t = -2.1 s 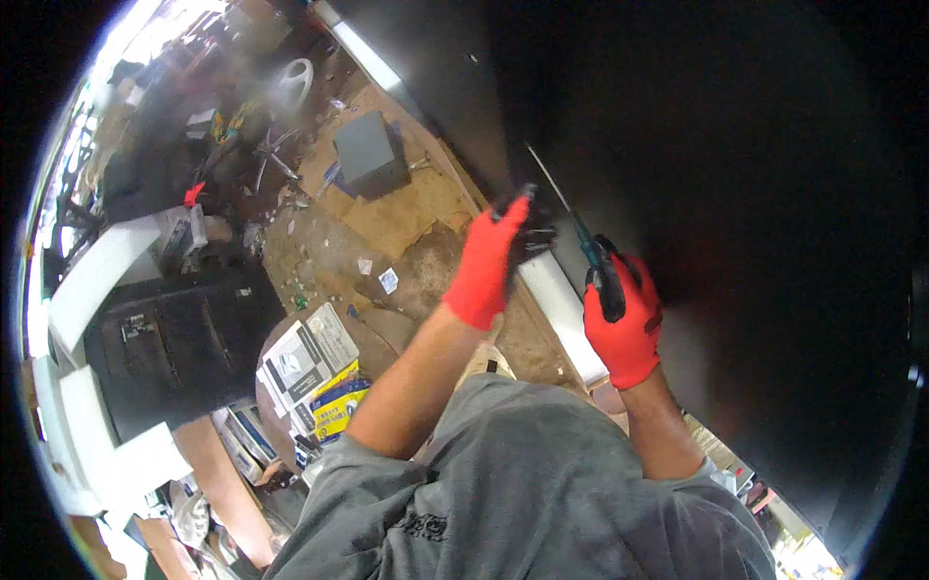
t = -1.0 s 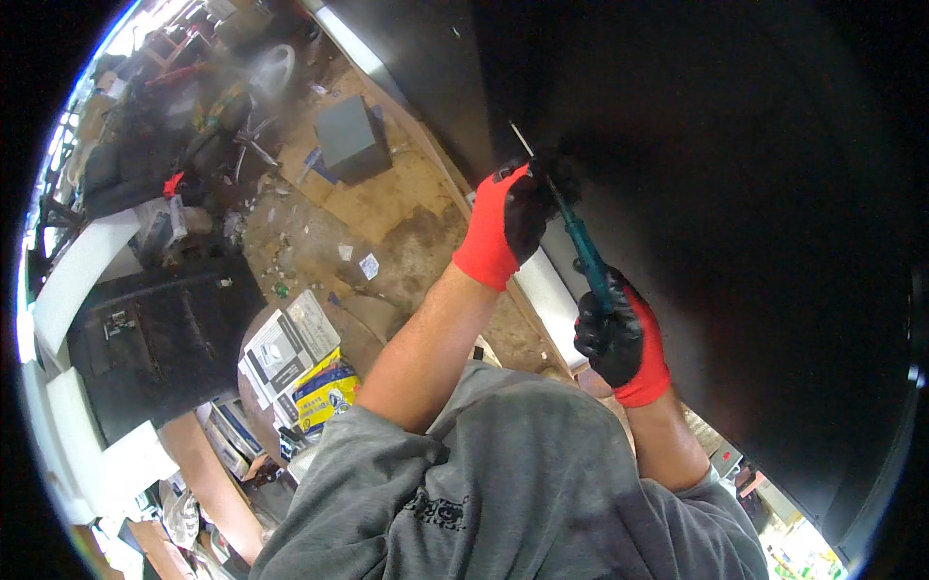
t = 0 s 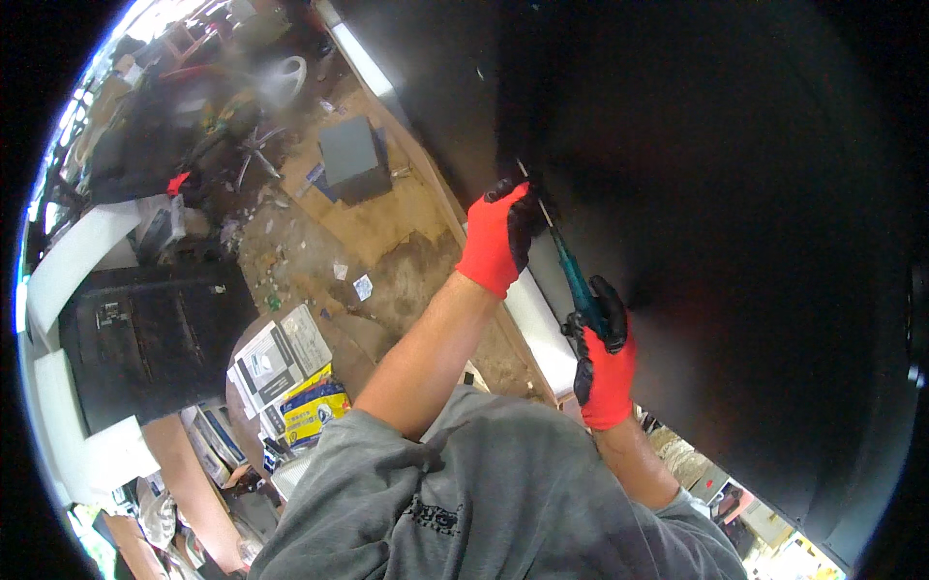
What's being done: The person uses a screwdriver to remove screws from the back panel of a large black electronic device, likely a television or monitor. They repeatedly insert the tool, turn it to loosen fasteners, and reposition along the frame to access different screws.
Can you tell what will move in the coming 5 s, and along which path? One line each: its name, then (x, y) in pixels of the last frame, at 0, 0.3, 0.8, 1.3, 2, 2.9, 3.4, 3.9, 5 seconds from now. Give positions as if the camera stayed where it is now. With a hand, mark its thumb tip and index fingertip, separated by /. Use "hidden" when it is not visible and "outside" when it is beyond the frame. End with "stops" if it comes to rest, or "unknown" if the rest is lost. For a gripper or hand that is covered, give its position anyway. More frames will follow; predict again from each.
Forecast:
teal-handled screwdriver: (562, 251) (560, 252) (560, 252) (560, 253) (559, 249) (563, 256) (551, 377) (562, 391) (540, 398)
left hand: (523, 186)/(535, 184) (523, 179)/(539, 185) (518, 178)/(532, 187) (513, 178)/(529, 179) (514, 179)/(529, 180) (506, 154)/(520, 158) (451, 300)/(457, 315) (450, 380)/(445, 372) (352, 391)/(344, 392)
right hand: (588, 316)/(600, 281) (578, 326)/(591, 286) (579, 326)/(595, 288) (588, 309)/(579, 279) (567, 313)/(573, 283) (572, 312)/(589, 282) (573, 418)/(572, 397) (586, 426)/(582, 409) (558, 427)/(557, 413)

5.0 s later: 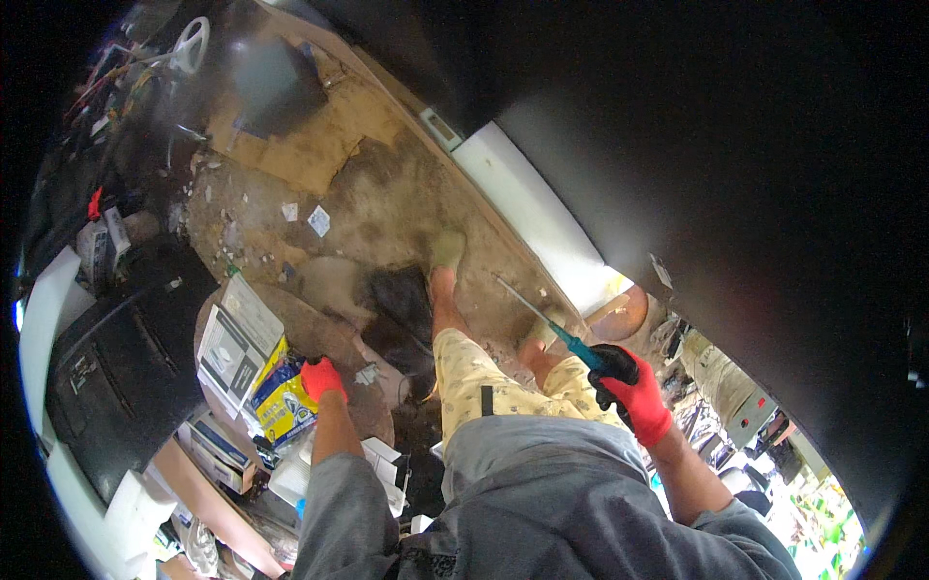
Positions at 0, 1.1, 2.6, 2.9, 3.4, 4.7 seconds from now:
teal-handled screwdriver: (565, 336) (557, 281) (529, 125) stops
left hand: (322, 356)/(316, 359) (317, 361)/(303, 363) (454, 62)/(458, 50) (455, 62)/(456, 48) (456, 61)/(458, 50) (476, 63)/(487, 60)
right hand: (598, 380)/(593, 355) (586, 325)/(582, 300) (573, 186)/(559, 173) (570, 189)/(560, 172) (585, 169)/(538, 158) (619, 183)/(570, 175)

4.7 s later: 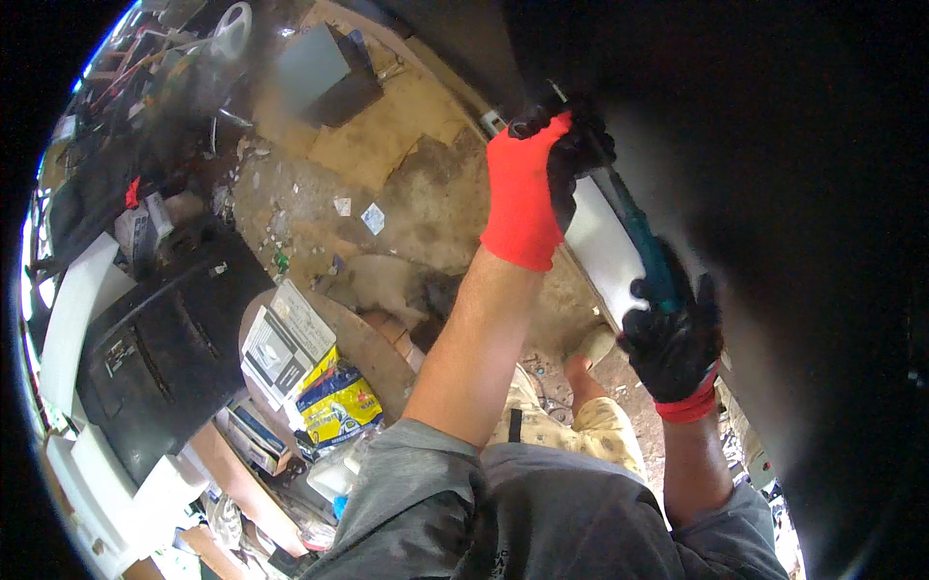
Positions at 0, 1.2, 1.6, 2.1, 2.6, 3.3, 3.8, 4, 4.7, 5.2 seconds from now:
teal-handled screwdriver: (626, 202) (611, 195) (630, 202) (631, 199) (619, 204) (630, 198) (621, 197) (620, 201) (635, 246) (625, 345)
left hand: (572, 114)/(582, 107) (550, 128)/(548, 102) (573, 105)/(590, 95) (561, 110)/(572, 99) (564, 109)/(575, 103) (567, 104)/(579, 96) (538, 92)/(553, 78) (552, 96)/(566, 87) (520, 111)/(553, 104) (391, 366)/(390, 370)
right hand: (704, 278)/(654, 251) (667, 264)/(656, 245) (683, 277)/(657, 258) (687, 265)/(665, 249) (682, 264)/(653, 245) (693, 276)/(664, 252) (673, 276)/(669, 244) (671, 278)/(654, 254) (670, 305)/(659, 280) (650, 384)/(643, 369)

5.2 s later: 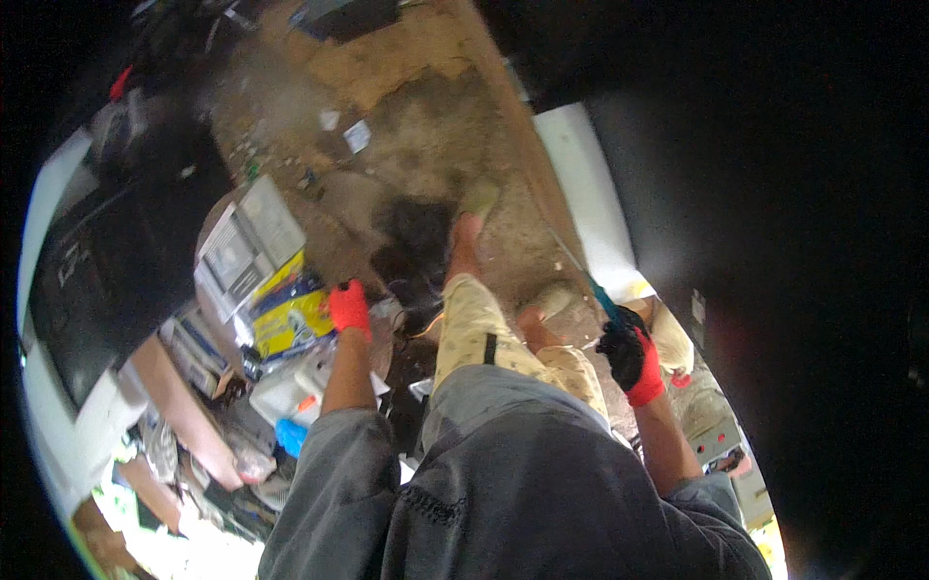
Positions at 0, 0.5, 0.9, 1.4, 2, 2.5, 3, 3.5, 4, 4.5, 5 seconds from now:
teal-handled screwdriver: (598, 291) (598, 252) (596, 262) (599, 175) (593, 146) (595, 145) (596, 146) (593, 146) (592, 149) (590, 146) (597, 148)
left hand: (356, 281)/(353, 286) (331, 292)/(321, 301) (356, 252)/(318, 244) (577, 112)/(586, 101) (563, 79)/(565, 74) (568, 80)/(572, 74) (572, 81)/(573, 73) (565, 81)/(566, 76) (575, 92)/(586, 96) (570, 93)/(574, 89) (575, 93)/(582, 95)
right hand: (617, 331)/(612, 318) (628, 303)/(613, 287) (611, 314)/(599, 295) (617, 226)/(607, 208) (615, 190)/(605, 178) (619, 191)/(604, 181) (620, 187)/(600, 172) (614, 182)/(591, 166) (620, 188)/(587, 180) (618, 190)/(589, 177) (620, 197)/(611, 180)

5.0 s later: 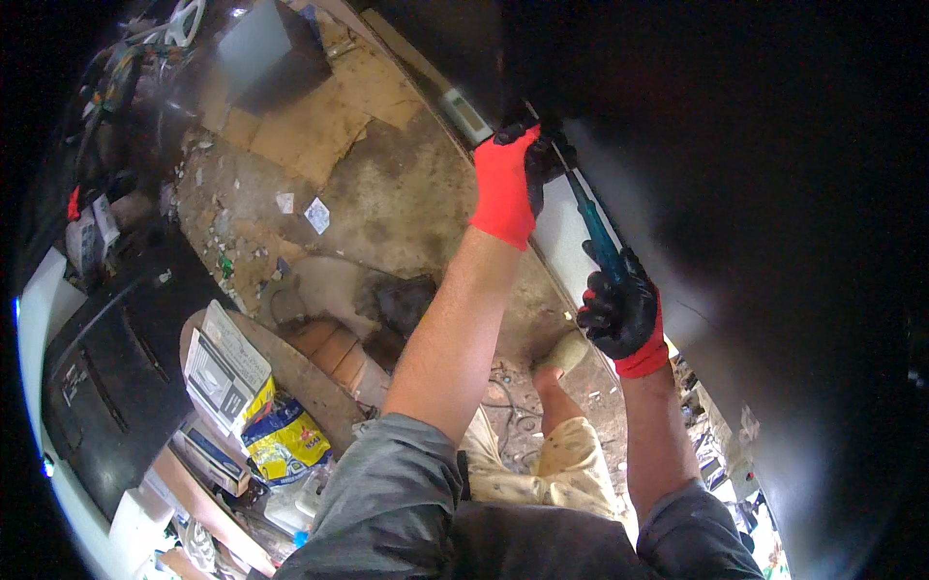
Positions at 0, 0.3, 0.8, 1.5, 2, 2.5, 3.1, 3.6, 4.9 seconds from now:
teal-handled screwdriver: (582, 197) (584, 196) (584, 199) (588, 200) (589, 197) (589, 197) (584, 201) (577, 206) (603, 420)
left hand: (534, 121)/(546, 121) (535, 124)/(542, 120) (531, 128)/(535, 126) (537, 121)/(542, 118) (538, 120)/(543, 115) (529, 112)/(537, 105) (526, 116)/(532, 108) (528, 111)/(528, 104) (338, 392)/(331, 388)
right hand: (626, 261)/(609, 241) (634, 250)/(610, 231) (621, 265)/(613, 240) (634, 261)/(617, 241) (632, 266)/(629, 242) (632, 257)/(625, 236) (632, 247)/(616, 233) (617, 254)/(604, 235) (641, 455)/(633, 443)

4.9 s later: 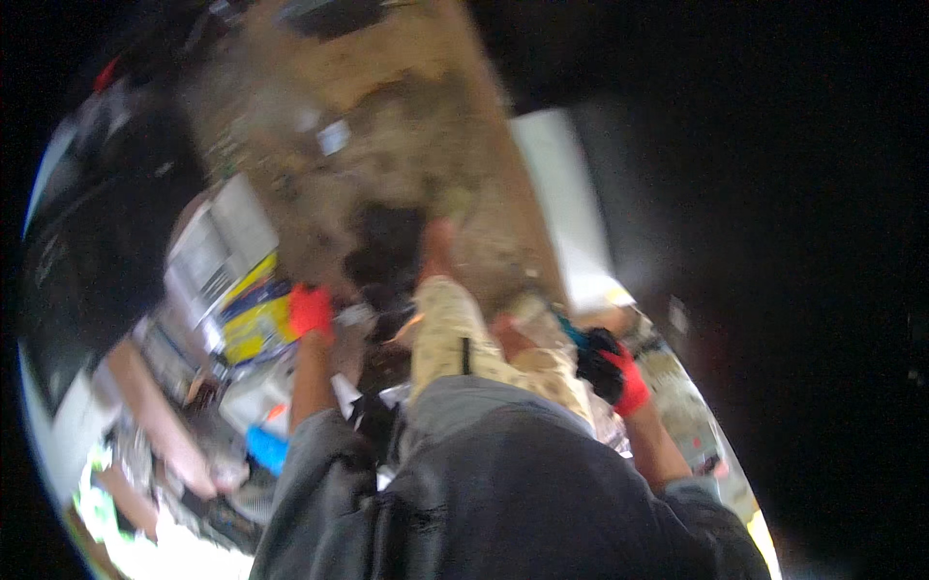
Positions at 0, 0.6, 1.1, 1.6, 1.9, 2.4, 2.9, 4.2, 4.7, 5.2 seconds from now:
teal-handled screwdriver: (563, 322) (609, 359) (627, 420) (660, 544) outside hidden hidden hidden hidden hidden
left hand: (324, 287)/(316, 285) (330, 262)/(311, 261) (627, 294)/(630, 277) (741, 492)/(745, 481) outside/(788, 578) unknown
right hand: (594, 355)/(587, 346) (631, 404)/(615, 387) (620, 471)/(616, 447) (604, 578)/(628, 549) outside unknown

